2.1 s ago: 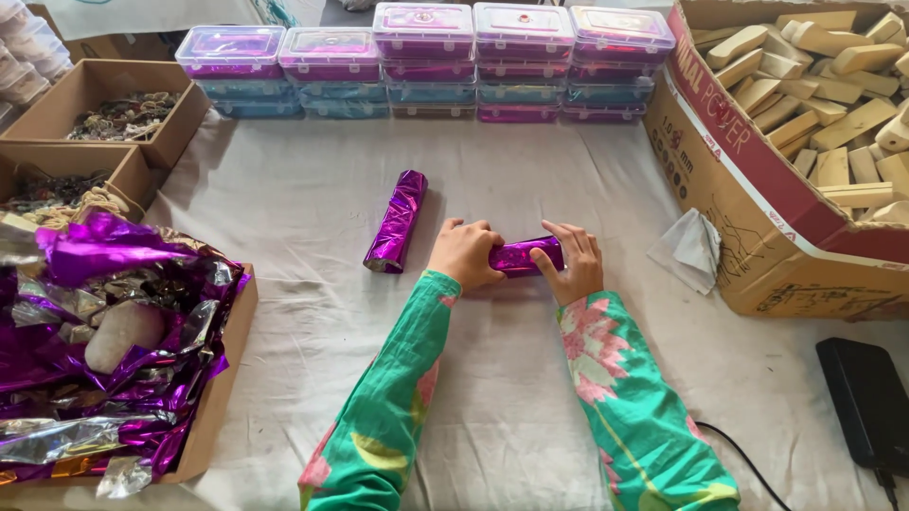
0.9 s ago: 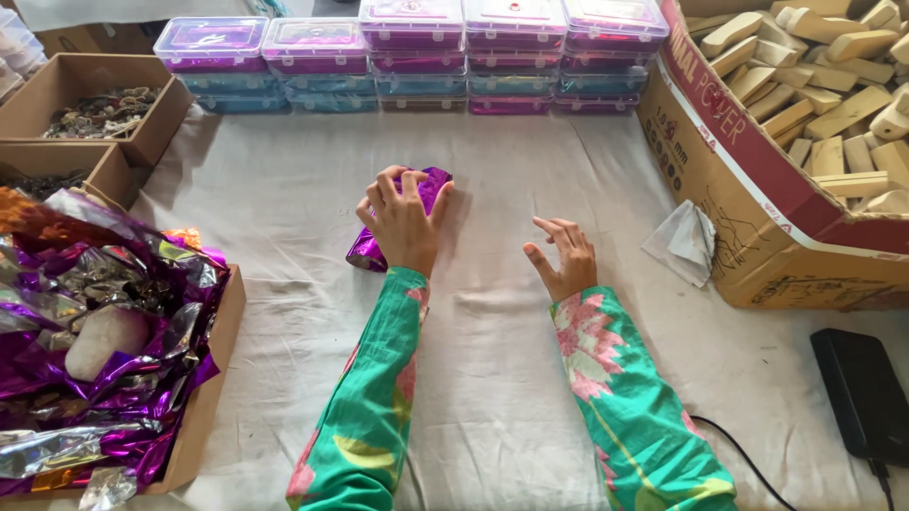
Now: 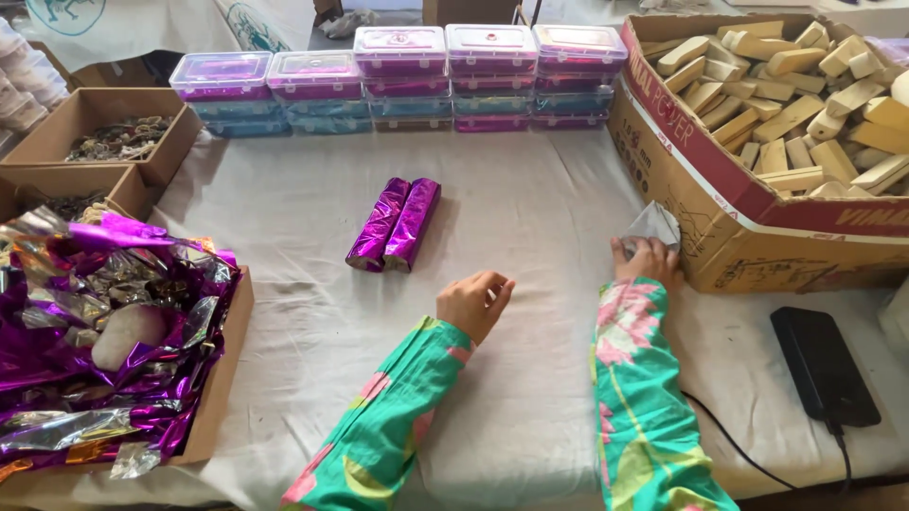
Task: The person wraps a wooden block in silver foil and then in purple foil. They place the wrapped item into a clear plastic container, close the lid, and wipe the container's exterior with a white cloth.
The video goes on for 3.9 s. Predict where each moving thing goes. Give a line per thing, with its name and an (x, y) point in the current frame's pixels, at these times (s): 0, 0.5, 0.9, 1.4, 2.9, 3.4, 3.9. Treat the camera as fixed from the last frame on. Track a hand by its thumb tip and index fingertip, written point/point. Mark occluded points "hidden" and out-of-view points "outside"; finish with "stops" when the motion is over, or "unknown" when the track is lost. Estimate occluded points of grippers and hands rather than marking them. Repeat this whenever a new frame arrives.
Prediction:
white cloth: (652, 233) (551, 245) (476, 272) (502, 267) (516, 259) stops
left hand: (514, 285)/(505, 290) (502, 269)/(488, 260) (475, 262)/(468, 257) (506, 284)/(501, 275) unknown
right hand: (611, 243)/(628, 242) (566, 232)/(566, 224) (491, 263)/(483, 253) (515, 242)/(515, 240) (527, 240)/(522, 231) stops

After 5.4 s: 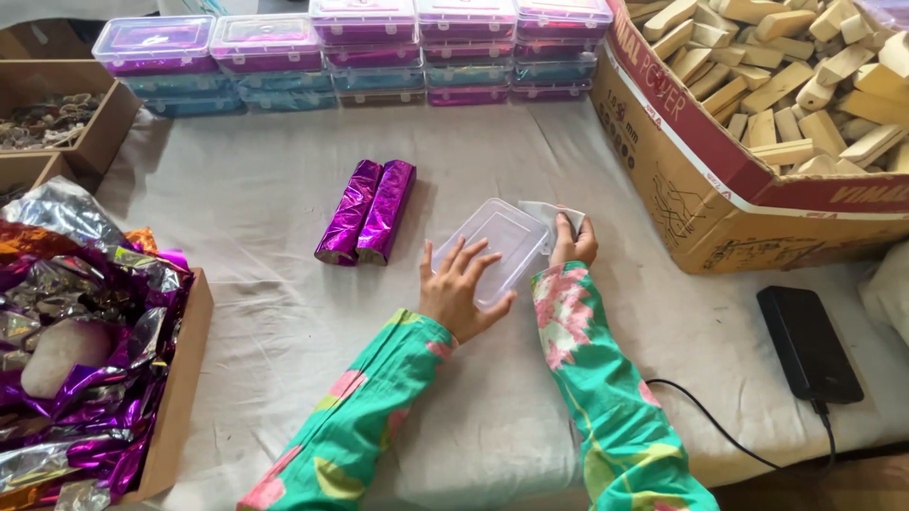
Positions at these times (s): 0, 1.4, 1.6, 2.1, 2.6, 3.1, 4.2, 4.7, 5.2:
white cloth: (554, 223) (554, 235) (558, 232) (497, 238) (477, 241) (476, 250) (444, 252) (497, 245) (448, 240)
clear plastic container with hinged lid: (489, 255) (488, 246) (488, 254) (469, 246) (470, 239) (466, 247) (475, 244) stops
left hand: (509, 298)/(496, 255) (448, 245)/(426, 236) (441, 241)/(424, 242) (461, 272)/(437, 209) (466, 287)/(418, 203) (454, 283)/(412, 207) (454, 282)/(423, 210) (461, 279)/(428, 213) (456, 275)/(419, 207)
right hand: (563, 216)/(561, 210) (544, 228)/(551, 223) (549, 226)/(552, 221) (497, 231)/(489, 217) (500, 234)/(496, 201) (482, 249)/(487, 239) (449, 263)/(432, 263) (499, 248)/(491, 231) (456, 259)/(434, 248)

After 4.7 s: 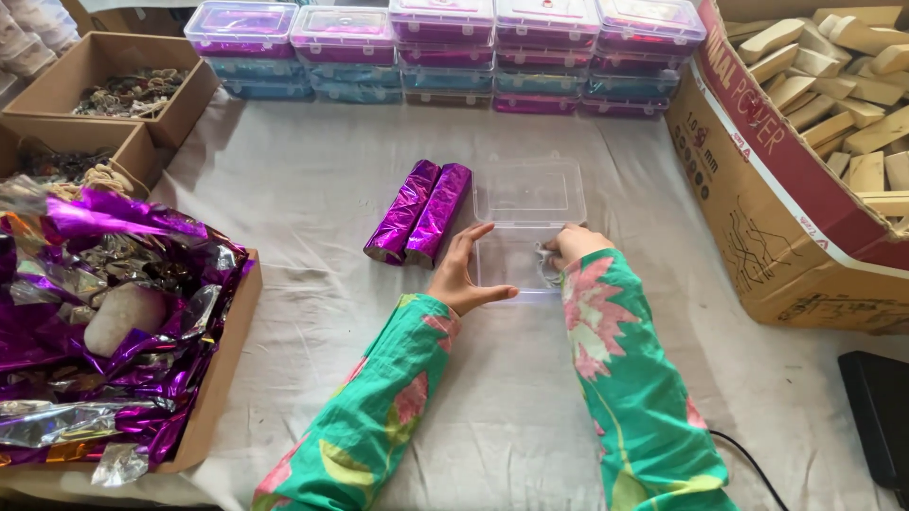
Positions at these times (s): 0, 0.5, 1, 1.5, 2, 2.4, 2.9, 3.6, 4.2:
white cloth: (551, 261) (502, 250) (496, 258) (539, 249) (533, 250) (535, 247) (516, 247) (518, 257) (543, 243)
right hand: (553, 265)/(546, 246) (508, 271)/(486, 257) (500, 272)/(484, 256) (544, 271)/(532, 253) (526, 265)/(525, 253) (510, 252)/(523, 254) (504, 245)/(502, 240) (513, 271)/(513, 270) (539, 256)/(534, 251)

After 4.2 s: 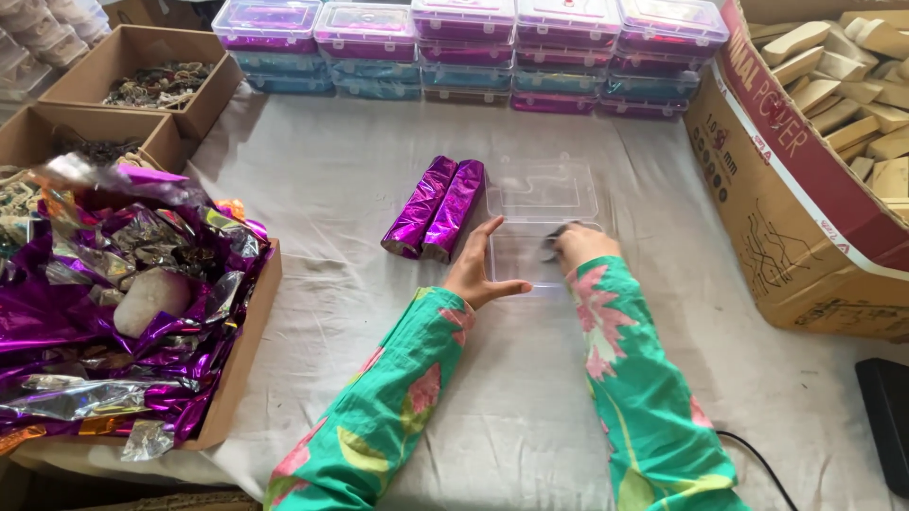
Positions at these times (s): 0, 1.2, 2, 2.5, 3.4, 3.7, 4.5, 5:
white cloth: (560, 241) (552, 253) (513, 238) (544, 270) (553, 259) (526, 257) (526, 251) (511, 259)
right hand: (556, 255)/(551, 250) (564, 262)/(550, 253) (520, 265)/(500, 258) (557, 270)/(542, 276) (557, 263)/(537, 245) (533, 268)/(517, 262) (543, 272)/(519, 263) (519, 282)/(508, 276)

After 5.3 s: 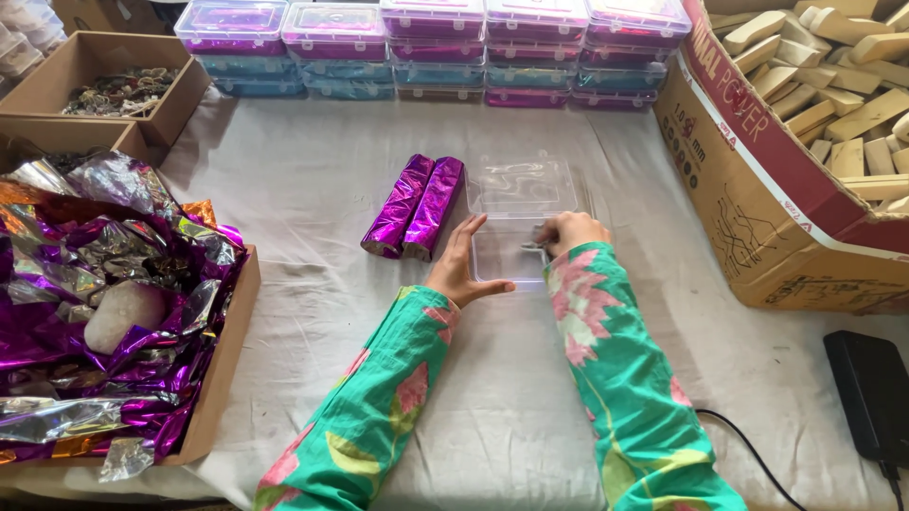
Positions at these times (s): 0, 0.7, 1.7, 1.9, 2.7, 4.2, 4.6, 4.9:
white cloth: (541, 243) (540, 244) (498, 251) (495, 234) (494, 241) (552, 240) (494, 255) (488, 240)
right hand: (549, 247)/(536, 238) (554, 247)/(540, 240) (485, 265)/(500, 263) (480, 261)/(487, 257) (484, 252)/(496, 256) (517, 255)/(551, 239) (476, 268)/(496, 278) (474, 265)/(481, 256)

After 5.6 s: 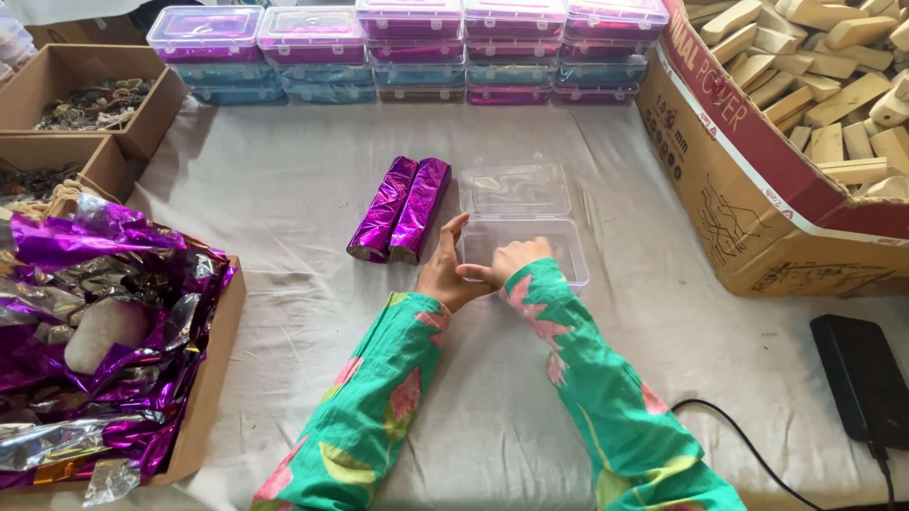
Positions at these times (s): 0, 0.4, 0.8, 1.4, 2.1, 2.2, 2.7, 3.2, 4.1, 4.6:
white cloth: (489, 240) (497, 240) (529, 220) (524, 259) (650, 227) stops
left hand: (499, 286)/(461, 214) (501, 277)/(449, 205) (501, 273)/(448, 204) (499, 272)/(447, 205) (504, 273)/(467, 212) (501, 263)/(469, 213) (448, 215)/(428, 188) (441, 214)/(418, 187) (445, 223)/(418, 187) (445, 224)/(422, 184)
right hand: (461, 273)/(511, 273) (484, 221)/(505, 231) (494, 245)/(508, 242) (502, 232)/(521, 246) (567, 250)/(566, 220) (566, 258)/(563, 223) (566, 263)/(561, 236) (554, 279)/(560, 261) (573, 276)/(585, 265) (566, 276)/(578, 265)

